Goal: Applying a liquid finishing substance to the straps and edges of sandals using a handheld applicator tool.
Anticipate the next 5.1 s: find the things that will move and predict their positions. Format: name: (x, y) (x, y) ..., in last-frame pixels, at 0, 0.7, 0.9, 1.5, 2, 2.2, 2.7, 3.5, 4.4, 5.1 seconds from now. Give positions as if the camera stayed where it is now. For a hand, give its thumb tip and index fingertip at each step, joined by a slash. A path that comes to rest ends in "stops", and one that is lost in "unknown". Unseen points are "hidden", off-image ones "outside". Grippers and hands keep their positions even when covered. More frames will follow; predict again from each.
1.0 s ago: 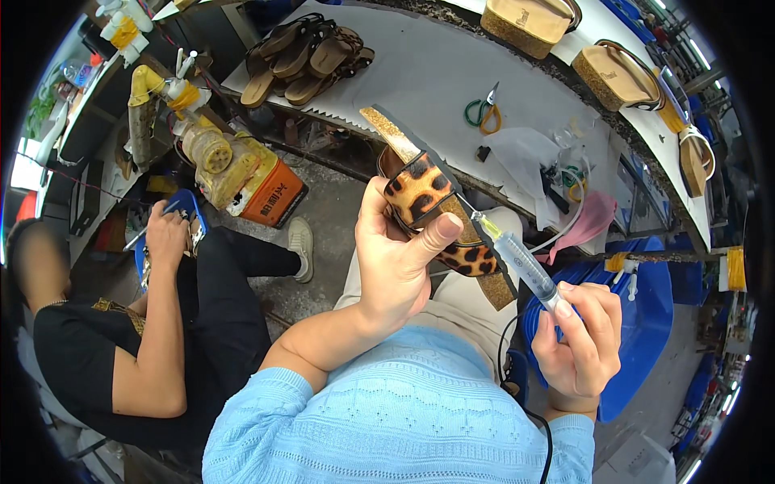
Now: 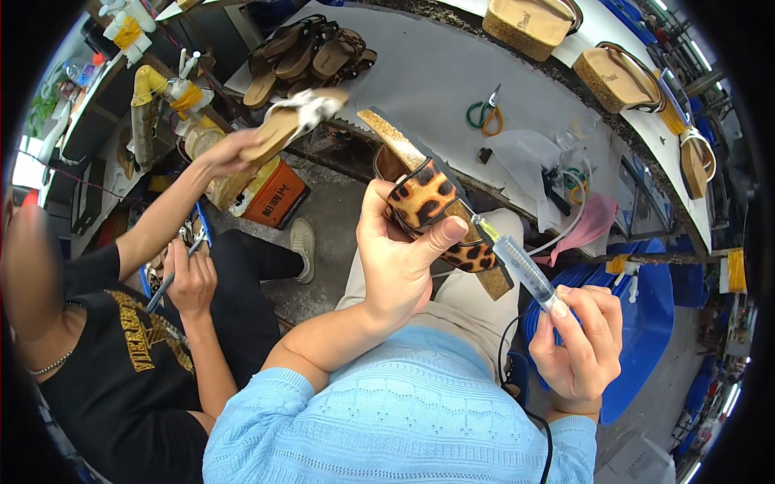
leopard-print sandal: (436, 208) (440, 209) (455, 206) (428, 167) (408, 143) (410, 180) (361, 166) (195, 41) (126, 114) (111, 119)
clear syringe applicator: (521, 265) (522, 265) (553, 275) hidden hidden hidden hidden hidden hidden hidden
left hand: (464, 219)/(421, 191) (457, 224)/(419, 172) (476, 212)/(437, 177) (473, 223)/(434, 185) (461, 216)/(411, 177) (418, 175)/(392, 145) (313, 177)/(339, 121) (169, 30)/(205, 22) (99, 112)/(127, 83) (92, 116)/(105, 107)
right hand: (544, 314)/(554, 303) (544, 312)/(558, 301) (570, 319)/(589, 313) unknown

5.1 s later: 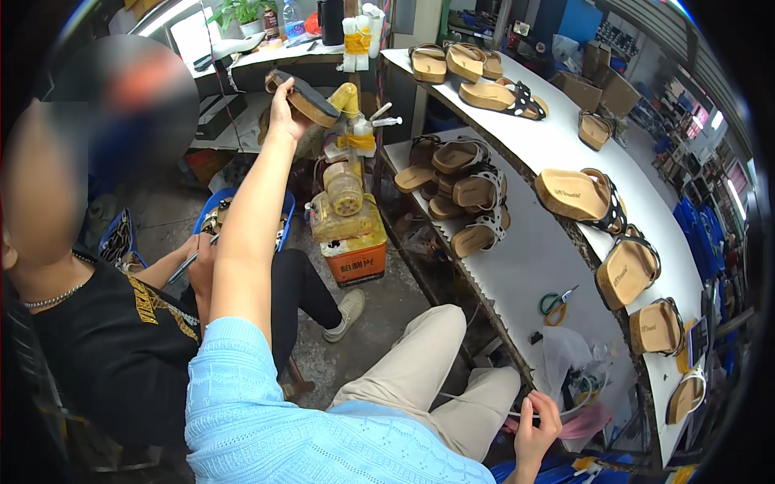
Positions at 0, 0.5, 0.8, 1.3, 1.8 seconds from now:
leopard-print sandal: (304, 99) (286, 49) (289, 41) stops
left hand: (292, 80)/(305, 83) (304, 66)/(270, 51) (292, 57)/(284, 47) (297, 35)/(292, 28) (490, 110)/(473, 80)
right hand: (529, 403)/(533, 399) (526, 387)/(528, 381) (522, 375)/(524, 373) (505, 361)/(506, 359) (485, 392)/(494, 383)

